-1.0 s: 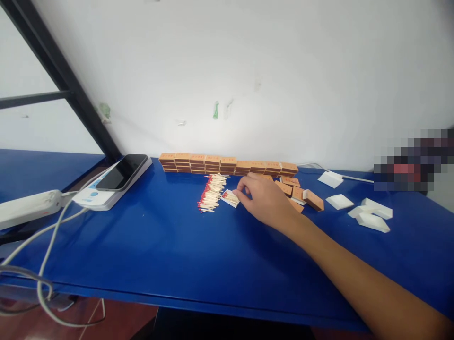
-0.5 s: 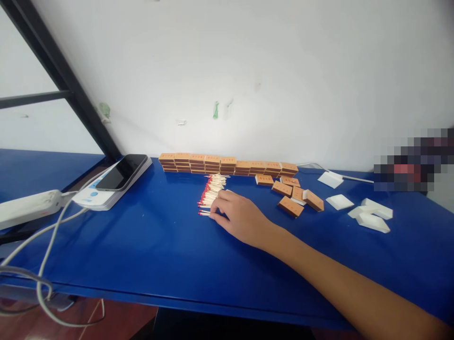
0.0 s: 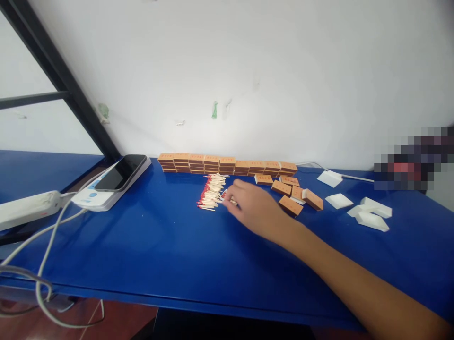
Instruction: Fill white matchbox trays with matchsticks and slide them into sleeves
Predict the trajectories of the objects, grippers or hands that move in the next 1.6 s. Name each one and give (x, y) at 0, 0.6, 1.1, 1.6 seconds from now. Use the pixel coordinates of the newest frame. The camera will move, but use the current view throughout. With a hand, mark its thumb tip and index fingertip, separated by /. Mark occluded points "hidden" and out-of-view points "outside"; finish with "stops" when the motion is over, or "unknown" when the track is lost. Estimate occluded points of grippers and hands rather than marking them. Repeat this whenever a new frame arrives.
left hand: (206, 313)/outside (186, 304)/outside (249, 316)/outside (253, 328)/outside
right hand: (227, 200)/(229, 205) (222, 200)/(222, 204) (212, 212)/(211, 212) (218, 209)/(219, 213)

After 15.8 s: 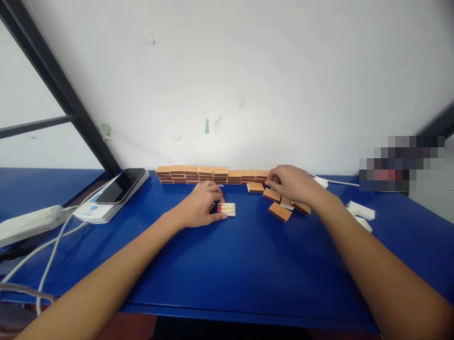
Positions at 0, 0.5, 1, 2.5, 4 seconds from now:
white tray with matchsticks: (227, 209) (232, 213) (234, 213) (226, 197) hidden
orange matchbox sleeve: (255, 188) (255, 188) (256, 187) (243, 195) (229, 199)
left hand: (227, 218)/(225, 206) (237, 222)/(228, 213) (233, 212)/(230, 211) (227, 208)/(225, 193) (231, 217)/(227, 195)
right hand: (266, 183)/(270, 187) (234, 209)/(236, 205) (257, 186)/(260, 189) (247, 201)/(244, 191) (236, 207)/(234, 196)

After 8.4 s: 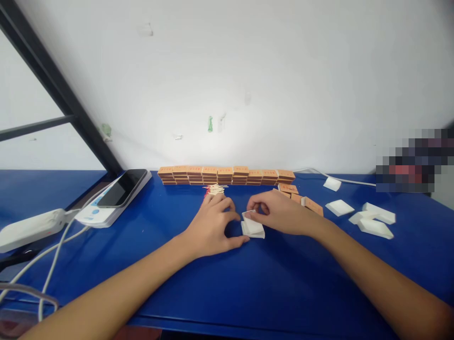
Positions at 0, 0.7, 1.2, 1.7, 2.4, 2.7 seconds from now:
white matchbox tray: (253, 231) (237, 221) (195, 196) (210, 233) (210, 228) (210, 228)
white matchbox tray: (252, 222) (257, 200) stops
small bunch of red-tipped matchsticks: hidden hidden (206, 215) (216, 210) (210, 227) (209, 228)
left hand: (250, 243)/(241, 223) (236, 234)/(234, 214) (196, 204)/(194, 193) (209, 251)/(207, 229) (208, 243)/(208, 222) (208, 243)/(207, 223)
right hand: (244, 213)/(251, 217) (254, 191)/(254, 191) (212, 216)/(215, 216) (224, 210)/(227, 213) (218, 227)/(221, 230) (219, 227)/(222, 230)

